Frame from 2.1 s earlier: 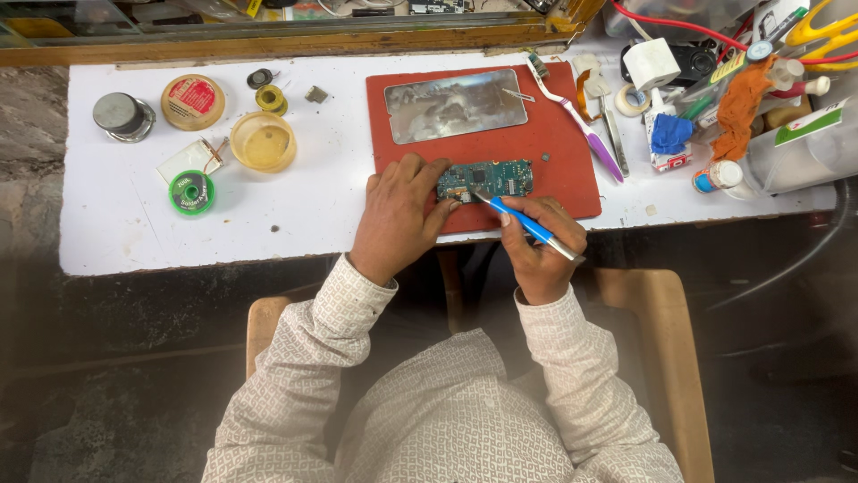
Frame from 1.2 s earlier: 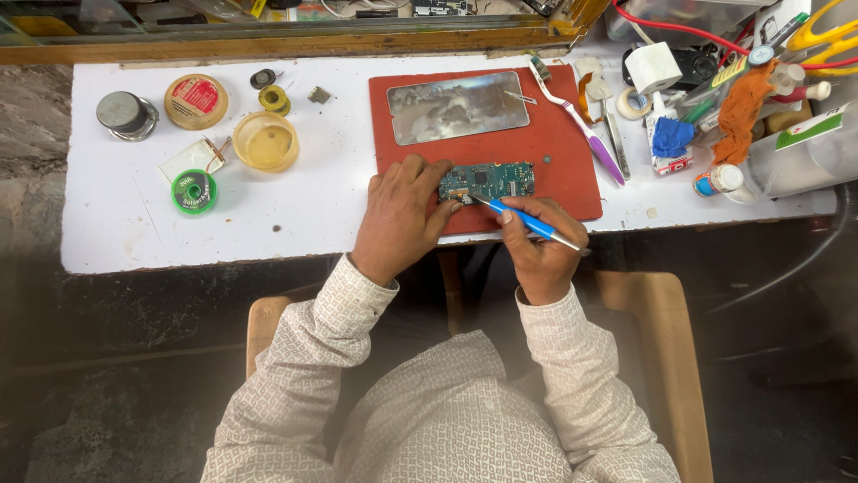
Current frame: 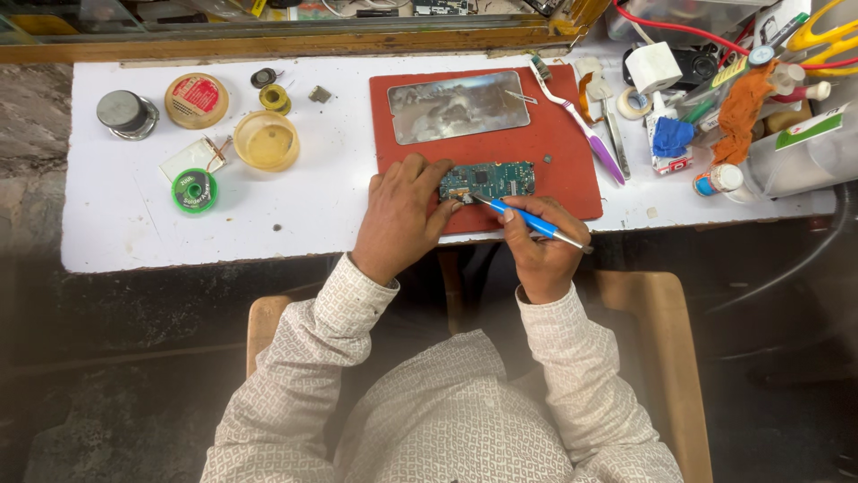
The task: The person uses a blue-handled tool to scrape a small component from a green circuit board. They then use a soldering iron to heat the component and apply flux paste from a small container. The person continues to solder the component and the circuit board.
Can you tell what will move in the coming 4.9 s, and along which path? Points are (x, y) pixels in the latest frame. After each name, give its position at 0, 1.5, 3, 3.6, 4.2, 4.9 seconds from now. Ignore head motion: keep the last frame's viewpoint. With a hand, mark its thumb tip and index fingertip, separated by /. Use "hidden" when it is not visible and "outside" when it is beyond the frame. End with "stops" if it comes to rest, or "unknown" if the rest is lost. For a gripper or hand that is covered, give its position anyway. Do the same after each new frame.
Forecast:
blue-handled scraper tool: (531, 221) (533, 220) (540, 220) (663, 205) (662, 171) (570, 106)
right hand: (508, 209)/(510, 201) (512, 207)/(514, 197) (518, 208)/(520, 200) (682, 225)/(676, 199) (650, 186)/(664, 173) (575, 130)/(572, 112)

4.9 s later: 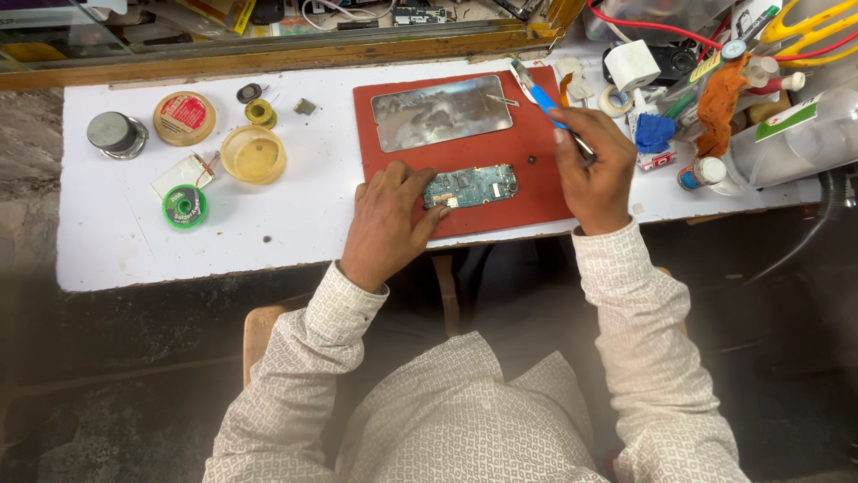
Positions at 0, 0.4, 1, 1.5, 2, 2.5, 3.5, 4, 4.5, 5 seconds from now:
blue-handled scraper tool: (551, 107) (507, 93) (499, 89) stops
green circuit board: (469, 186) (453, 173) (444, 163) stops
small dark component: (531, 160) (531, 160) (531, 160) (531, 160) (510, 189) (489, 202) stops
left hand: (446, 211)/(432, 173) (430, 200)/(411, 164) (421, 186)/(407, 154) (419, 189)/(404, 158) (421, 189)/(407, 156) (420, 189)/(405, 157) (386, 184)/(378, 173) (380, 188)/(378, 178) (381, 186)/(381, 176) (385, 189)/(387, 180)
right hand: (560, 130)/(556, 113) (517, 111)/(504, 95) (543, 121)/(544, 112) (535, 169)/(538, 157) (517, 188)/(519, 178) (505, 204)/(502, 194) outside unknown

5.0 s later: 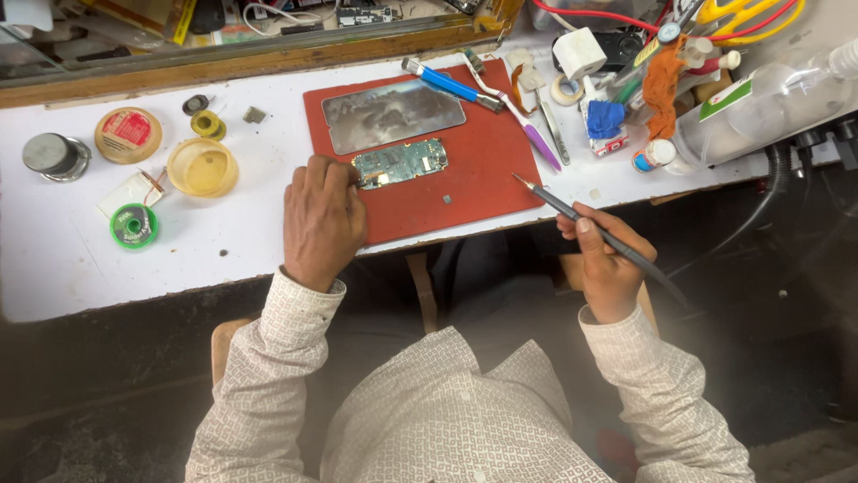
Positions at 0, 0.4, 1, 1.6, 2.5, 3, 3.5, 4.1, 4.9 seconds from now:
black soldering iron: (597, 232) (611, 221) hidden hidden (565, 245) (557, 248) stops
left hand: (350, 192)/(351, 183) (349, 191)/(349, 179) (340, 193)/(343, 179) (333, 191)/(334, 178) (437, 208)/(425, 208) (439, 215)/(430, 214) (435, 217)/(438, 211) (443, 209)/(426, 215) (436, 209)/(424, 212)
right hand: (581, 219)/(575, 205) (621, 212)/(605, 216) outside outside (520, 233)/(522, 218) (513, 237)/(515, 222) stops

